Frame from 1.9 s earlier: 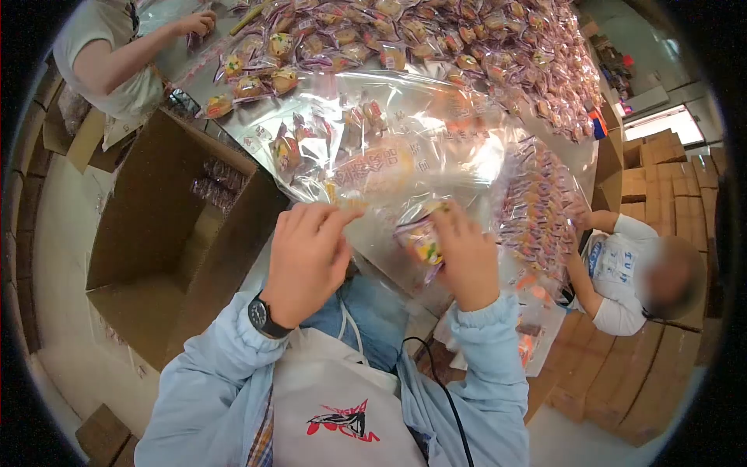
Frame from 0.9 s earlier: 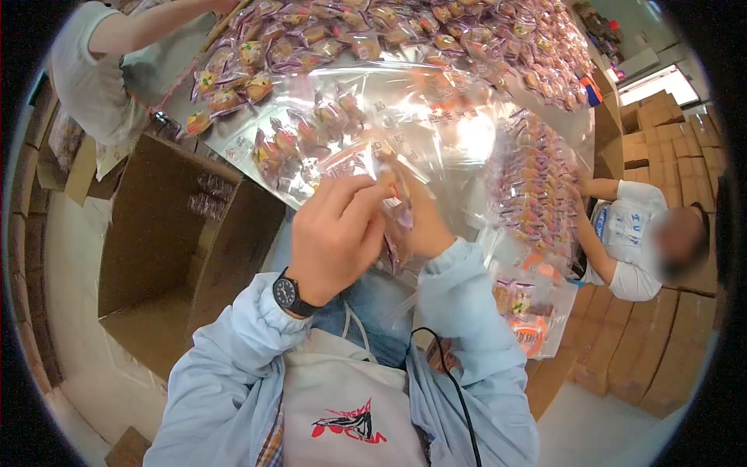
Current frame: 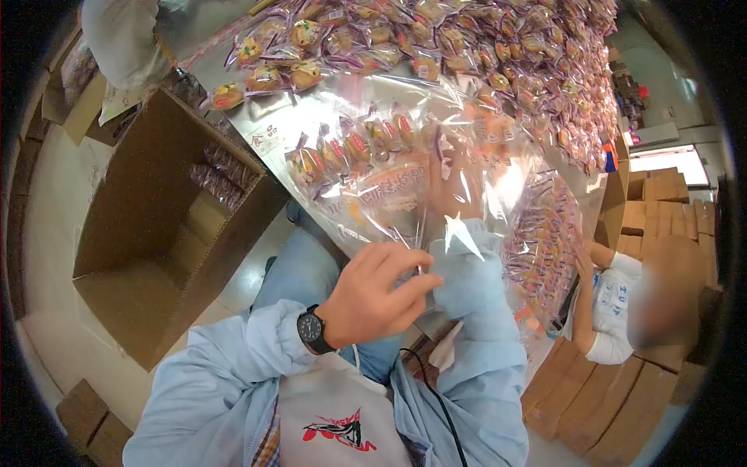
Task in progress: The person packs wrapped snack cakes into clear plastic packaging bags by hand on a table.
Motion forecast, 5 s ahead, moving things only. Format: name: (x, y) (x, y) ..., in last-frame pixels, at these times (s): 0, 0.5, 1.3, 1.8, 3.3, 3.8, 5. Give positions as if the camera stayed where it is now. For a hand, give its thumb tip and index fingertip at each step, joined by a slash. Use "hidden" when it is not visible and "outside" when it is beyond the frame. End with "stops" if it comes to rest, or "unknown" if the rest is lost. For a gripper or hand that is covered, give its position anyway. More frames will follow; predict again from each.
clear printed plastic packaging bag: (391, 189) (382, 181) (385, 172) (396, 162) (396, 166) (398, 175) (384, 177)
purple-wrapped snack cake: (447, 149) (429, 133) (397, 124) (425, 113) (420, 113) (418, 120) (418, 120)
purple-wrapped snack cake: hidden hidden hidden (430, 239) hidden hidden (427, 195)
left hand: (413, 286)/(437, 279) (405, 296)/(427, 286) (341, 109)/(342, 83) (399, 112)/(403, 83) (448, 92)/(445, 88) (456, 94)/(450, 87) (275, 124)/(275, 118)
right hand: (436, 158)/(450, 141) (429, 148)/(450, 133) (418, 140)/(432, 113) (436, 183)/(452, 153) (427, 123)/(439, 111) (438, 204)/(449, 167) (419, 215)/(440, 188)

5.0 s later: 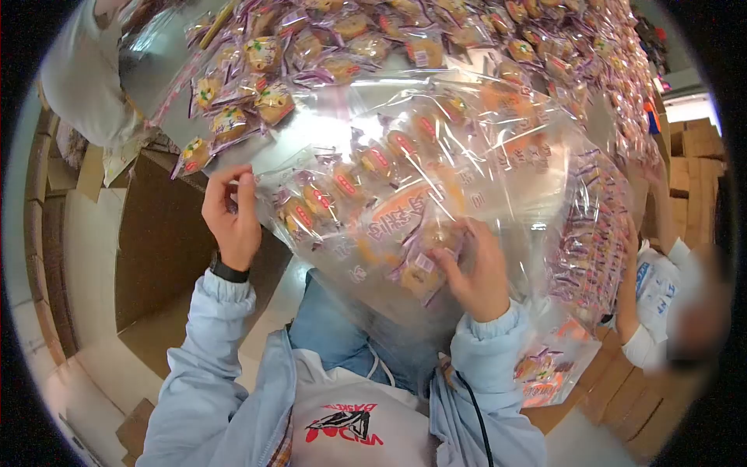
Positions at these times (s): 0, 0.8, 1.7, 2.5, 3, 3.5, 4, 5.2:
clear printed plastic packaging bag: (391, 210) (380, 209) (393, 203) (396, 214) (394, 215) (393, 217) (415, 202) (390, 209)
purple-wrapped snack cake: (427, 128) (427, 128) (427, 128) (427, 128) (427, 128) (427, 128) hidden (429, 101)
purple-wrapped snack cake: (441, 237) (421, 199) (410, 221) (463, 192) (443, 201) (471, 176) (477, 137) (451, 94)
left hand: (247, 178)/(247, 169) (242, 166)/(260, 170) (247, 162)/(261, 170) (250, 161)/(262, 170) (252, 161)/(264, 171) (255, 161)/(263, 168) (371, 187)/(343, 140) (519, 297)/(536, 281)
right hand: (438, 253)/(460, 218) (427, 233)/(447, 182) (416, 238)/(433, 201) (456, 190)/(473, 167) (432, 205)/(445, 181) (466, 158)/(483, 146) (460, 129)/(479, 114) (437, 224)/(434, 199)

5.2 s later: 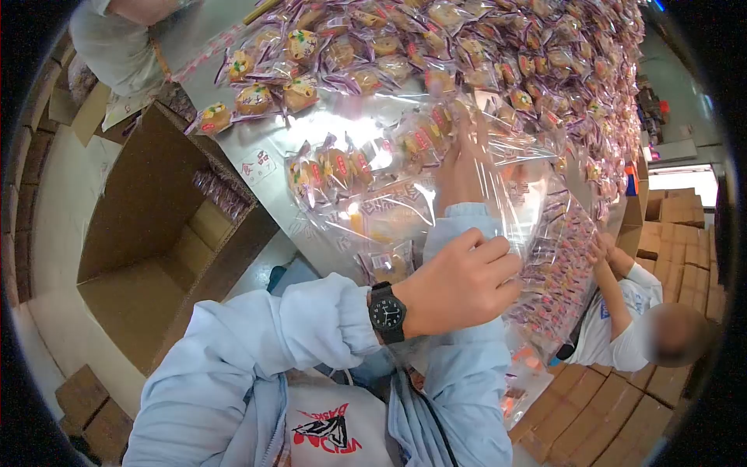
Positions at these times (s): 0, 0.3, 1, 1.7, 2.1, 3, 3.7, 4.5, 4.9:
clear printed plastic packaging bag: (391, 204) (395, 199) (385, 197) (381, 201) (386, 192) (385, 198) (387, 235) (388, 230) (388, 227)
purple-wrapped snack cake: (434, 126) (434, 131) (428, 137) hidden hidden (423, 149) stops
purple-wrapped snack cake: (458, 123) (458, 123) (448, 125) (458, 127) (466, 123) (442, 137) (456, 160) (456, 160) (450, 159)
left hand: (493, 295)/(509, 282) (489, 305)/(499, 295) (462, 302)/(474, 289) (444, 300)/(472, 284) (440, 293)/(464, 277) (427, 304)/(454, 285) (364, 312)/(373, 290) (338, 293)/(346, 283) (327, 284)/(337, 276)
right hand: (420, 234)/(423, 210) (418, 235)/(420, 210) (415, 240)/(416, 211) (411, 176)/(409, 140) (406, 154)/(419, 107) (451, 148)/(460, 123) (472, 179)/(478, 158) (472, 182)/(475, 152) (438, 189)/(443, 156)

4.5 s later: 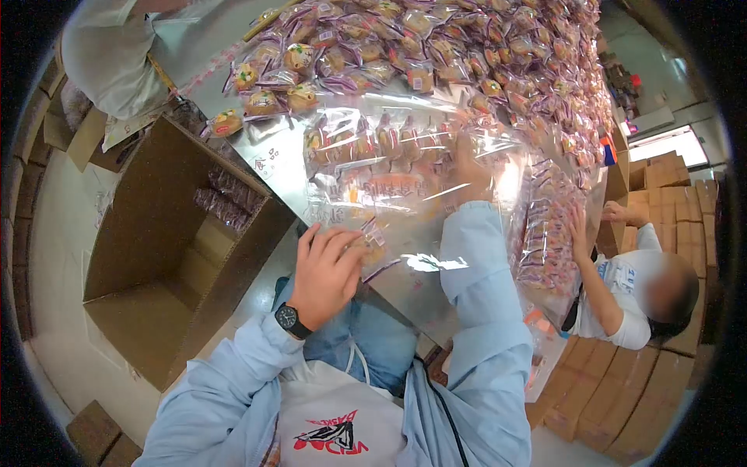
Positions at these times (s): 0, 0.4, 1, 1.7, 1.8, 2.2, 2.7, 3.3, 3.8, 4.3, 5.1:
clear printed plastic packaging bag: (394, 198) (392, 196) (396, 192) (396, 189) (395, 190) (397, 187) (396, 186) (392, 183) (392, 180) (396, 181) (393, 190)
purple-wrapped snack cake: (371, 249) (371, 249) (371, 249) (371, 249) (371, 249) (371, 249) (371, 249) (371, 249) (371, 249) (371, 249) (422, 206)
row of wrapped snack cakes: (364, 145) (364, 145) (364, 145) (364, 145) (364, 145) (364, 145) (364, 145) (376, 132) (374, 124) (383, 119) (390, 145)
left hand: (356, 263)/(363, 250) (346, 254)/(355, 243) (334, 243)/(346, 231) (342, 239)/(353, 229) (341, 240)/(352, 230) (340, 237)/(351, 227) (341, 237)/(354, 226) (348, 243)/(360, 232) (348, 247)/(364, 234) (358, 252)/(370, 242) (372, 298)/(367, 265)
right hand: (458, 159)/(456, 133) (430, 167)/(430, 138) (430, 160)/(449, 136) (437, 159)/(446, 132) (434, 157)/(447, 125) (427, 156)/(436, 135) (427, 155)/(440, 128) (394, 163)/(396, 131) (372, 159)/(379, 120) (364, 151)/(359, 131) (410, 222)/(424, 181)

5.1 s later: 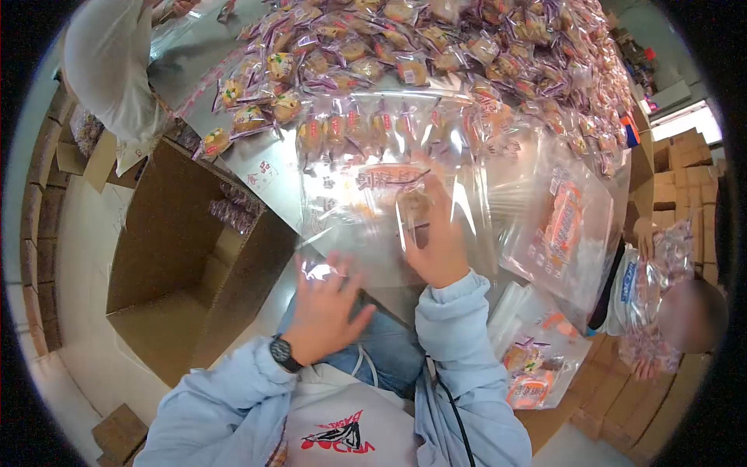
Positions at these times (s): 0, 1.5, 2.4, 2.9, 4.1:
clear printed plastic packaging bag: (391, 193) (387, 217) (387, 217) (387, 217) (395, 225)
purple-wrapped snack cake: (414, 210) (415, 237) (421, 254) (422, 257) (431, 240)
left hand: (366, 309)/(360, 275) (220, 194)/(174, 159) (289, 131)/(253, 75) (273, 146)/(230, 86) (380, 231)/(371, 190)
right hand: (403, 229)/(412, 184) (400, 244)/(423, 213) (413, 260)/(431, 236) (410, 264)/(436, 237) (406, 241)/(437, 217)

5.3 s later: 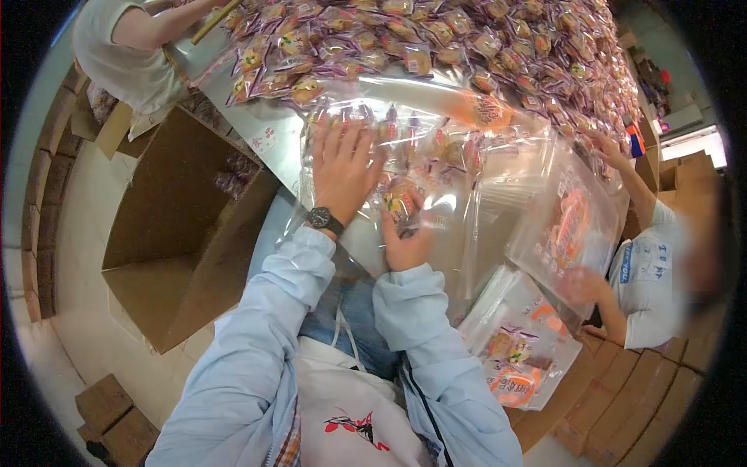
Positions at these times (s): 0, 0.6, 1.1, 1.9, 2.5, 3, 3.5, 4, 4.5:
clear printed plastic packaging bag: (388, 193) (389, 193) (388, 190) (386, 189) (382, 185) (382, 183) (382, 179) (384, 178) (383, 172)
purple-wrapped snack cake: (402, 202) (405, 203) (419, 194) (402, 203) (399, 186) (402, 158) (398, 132) (403, 126) hidden
row of wrapped snack cakes: (371, 133) (378, 136) (378, 136) (381, 136) (369, 135) (368, 132) (368, 126) (372, 122) (368, 112)
left hand: (376, 156)/(370, 133) (399, 157)/(402, 133) (392, 157)/(397, 132) (393, 152)/(389, 123) (376, 153)/(375, 124) (369, 149)/(373, 127) (368, 142)/(369, 117) (365, 145)/(382, 116) (366, 147)/(375, 117)
right hand: (383, 214)/(407, 190) (387, 209)/(413, 190) (399, 200)/(438, 188) (391, 212)/(414, 190) (395, 200)/(414, 178) (379, 165)/(400, 134) (388, 152)/(389, 126) (393, 142)/(399, 112) (387, 145)/(396, 119)

